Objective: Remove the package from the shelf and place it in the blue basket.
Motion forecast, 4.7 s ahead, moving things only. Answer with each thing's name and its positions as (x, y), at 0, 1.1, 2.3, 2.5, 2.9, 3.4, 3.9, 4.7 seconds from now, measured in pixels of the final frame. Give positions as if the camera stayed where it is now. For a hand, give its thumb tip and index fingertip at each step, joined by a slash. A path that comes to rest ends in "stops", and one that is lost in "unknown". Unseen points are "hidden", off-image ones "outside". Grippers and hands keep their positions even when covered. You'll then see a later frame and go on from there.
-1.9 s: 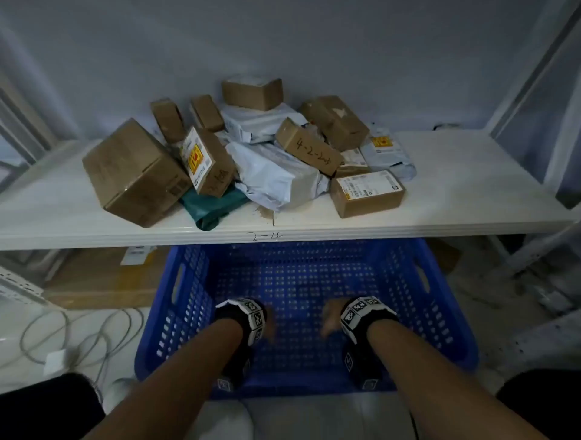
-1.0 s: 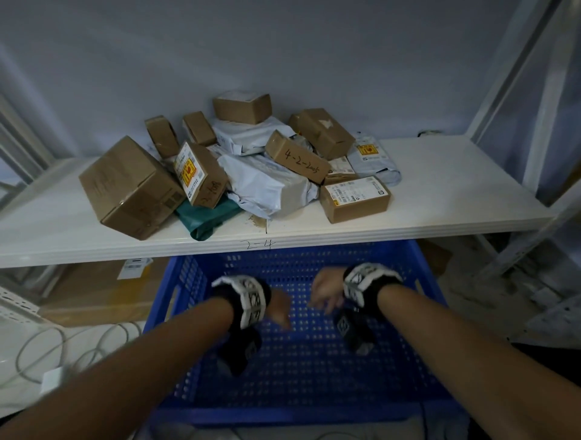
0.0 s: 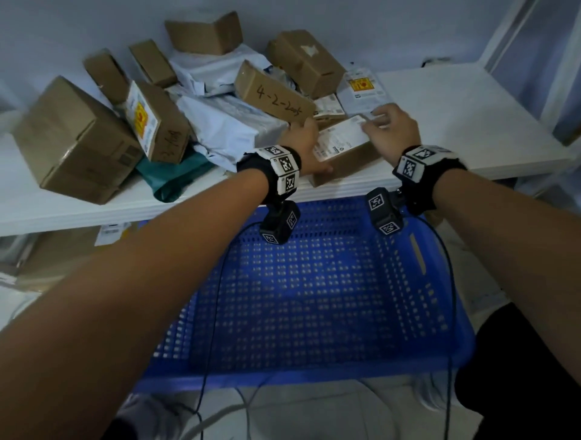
flat cardboard box with white label: (345, 148) (269, 206) (280, 242) (292, 245) (318, 244) (315, 255) (299, 263) (299, 263)
left hand: (332, 169)/(311, 136) (248, 219)/(238, 225) (269, 248)/(270, 251) (280, 253)/(280, 256) (302, 253)/(301, 251) (304, 258)/(300, 254) (284, 219)/(291, 216) (250, 122)/(249, 157)
right hand: (363, 122)/(371, 115) (271, 187)/(280, 181) (288, 241)/(300, 226) (298, 245)/(305, 234) (330, 247)/(328, 237) (326, 251)/(333, 239) (298, 194)/(296, 197) (247, 148)/(250, 127)

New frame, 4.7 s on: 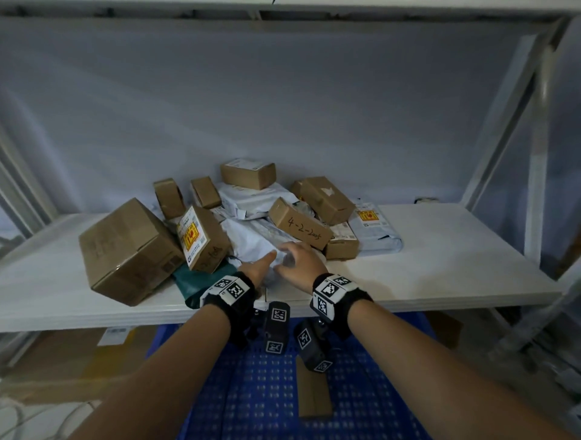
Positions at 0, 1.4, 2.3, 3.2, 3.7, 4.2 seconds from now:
large crumpled white mailer: (257, 243) (272, 338) (250, 367) (258, 409) stops
cardboard box marked 4-2-2005: (300, 225) (300, 225) (300, 225) (300, 225) (296, 264) (296, 262)
left hand: (280, 245)/(274, 270) (269, 355)/(236, 323) (254, 384)/(250, 365) (275, 353)/(274, 350) (272, 273)/(256, 267) (282, 267)/(266, 259)
right hand: (276, 266)/(279, 248) (289, 304)/(296, 298) (250, 355)/(253, 371) (281, 331)/(282, 337) (319, 264)/(330, 251) (311, 260)/(320, 254)

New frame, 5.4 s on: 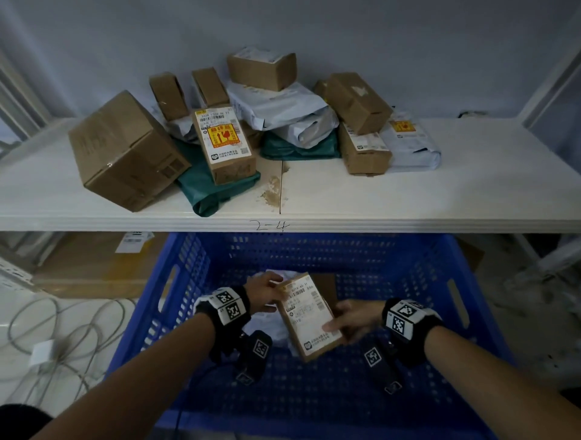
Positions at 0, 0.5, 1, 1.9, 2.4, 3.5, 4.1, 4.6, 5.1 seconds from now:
cardboard box marked 4-2-2005: (309, 316) (323, 301) (345, 301) (359, 303) stops
cardboard box with yellow fragile label: (224, 143) (224, 143) (224, 143) (224, 143) (223, 141) (290, 269) (315, 344) (315, 348) (325, 347)
left hand: (288, 297)/(288, 287) (313, 315)/(314, 315) (342, 314)/(344, 307) (307, 255)/(311, 246) (213, 149)/(200, 159) (279, 290)/(282, 286) (307, 344)/(306, 348) (302, 336)/(300, 337) (226, 175)/(224, 181)
right hand: (322, 328)/(324, 322) (334, 324)/(332, 318) (346, 321)/(350, 314) (338, 257)/(337, 253) (239, 147)/(261, 134) (300, 270)/(310, 252) (318, 329)/(322, 330) (328, 317)/(328, 323) (251, 174)/(252, 181)

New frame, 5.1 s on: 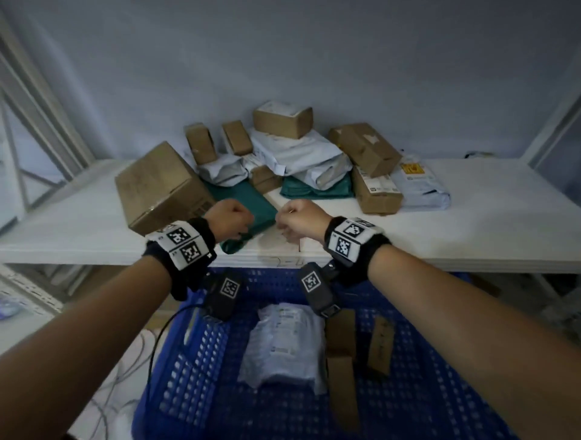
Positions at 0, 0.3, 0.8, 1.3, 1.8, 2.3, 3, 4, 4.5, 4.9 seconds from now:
large SF cardboard box: (162, 189) (168, 194) (164, 193) (182, 198) (251, 340) (243, 346) (232, 330) stops
green plastic mailer: (250, 207) (250, 207) (250, 207) (250, 207) (250, 207) (250, 207) (250, 207) (203, 244) (267, 314) (281, 346)
left hand: (253, 218)/(251, 224) (148, 190)/(141, 203) (150, 203)/(156, 212) (159, 224)/(150, 211) (216, 361)/(193, 370) (234, 339)/(230, 339) (222, 209)/(206, 217) (188, 232)/(192, 247) (255, 347)/(251, 329) (273, 357)/(273, 341)
right hand: (275, 217)/(276, 223) (209, 191)/(228, 185) (162, 175)/(202, 183) (201, 192)/(210, 219) (265, 324)/(273, 344) (259, 348)/(276, 338) (262, 208)/(277, 193) (234, 240)/(246, 243) (282, 324)/(298, 293) (296, 366)/(311, 328)

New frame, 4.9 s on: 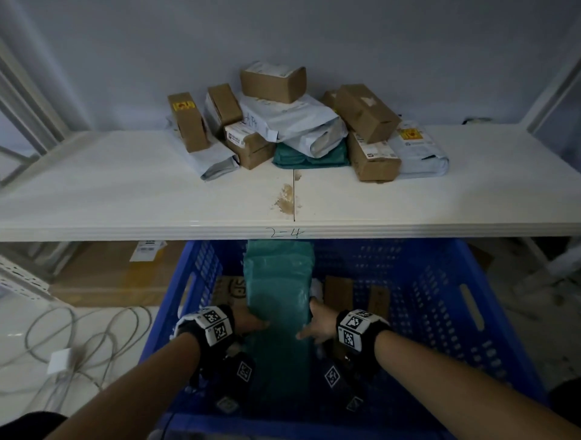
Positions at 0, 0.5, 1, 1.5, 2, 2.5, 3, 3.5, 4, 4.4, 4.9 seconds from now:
green plastic mailer: (279, 318) (282, 336) (302, 303) stops
flat white mailer with handwriting: (286, 116) (286, 116) (286, 116) (286, 112) (288, 119) (299, 149) (318, 235) (374, 347) (407, 353) (395, 338) (395, 338)
oblong cardboard box with white label: (273, 82) (273, 82) (273, 82) (273, 82) (283, 84) (311, 112) (338, 167) (418, 268) (417, 287) (403, 285) (367, 282)
left hand: (271, 328)/(270, 313) (271, 321)/(264, 325) (285, 203)/(282, 212) (274, 107)/(267, 128) (273, 131)/(269, 137) (278, 163)/(287, 171) (282, 255)/(289, 250) (347, 341)/(342, 345) (385, 348)/(359, 339) (370, 331)/(359, 335) (310, 316)/(310, 321)
right hand: (294, 336)/(307, 299) (304, 352)/(310, 339) (302, 233)/(303, 229) (312, 105)/(326, 95) (316, 107)/(324, 117) (328, 144)/(351, 137) (369, 180)/(371, 153) (447, 287)/(442, 265) (435, 301)/(448, 284) (413, 295)/(431, 281) (369, 285)/(394, 269)

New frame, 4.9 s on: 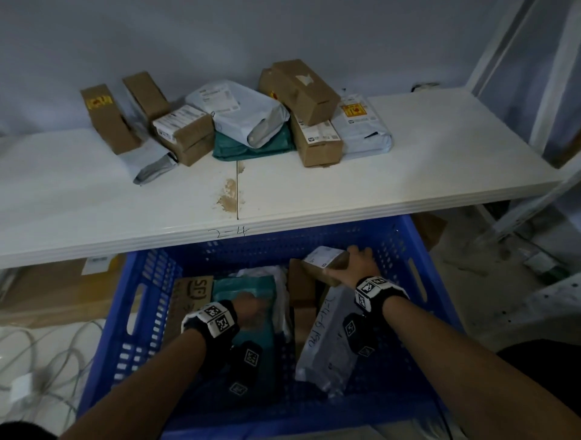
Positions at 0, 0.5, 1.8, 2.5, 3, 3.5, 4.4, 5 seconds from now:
small white mailer with label: (238, 112) (238, 112) (235, 127) (239, 315) (237, 349) stops
small squat taped cardboard box: (184, 133) (184, 133) (184, 133) (184, 133) (184, 133) (184, 133) (190, 129) (270, 224)
left hand: (267, 309)/(266, 315) (280, 212)/(279, 211) (226, 156)/(233, 162) (214, 325)/(211, 310) (213, 307)/(208, 316) (184, 173)/(167, 175) (183, 148)/(174, 134) (259, 220)/(252, 224)
right hand: (323, 271)/(349, 250) (290, 201)/(304, 201) (257, 125)/(276, 137) (241, 338)/(250, 315) (253, 319)/(266, 312) (198, 188)/(218, 167) (194, 135)/(208, 107) (294, 228)/(292, 198)

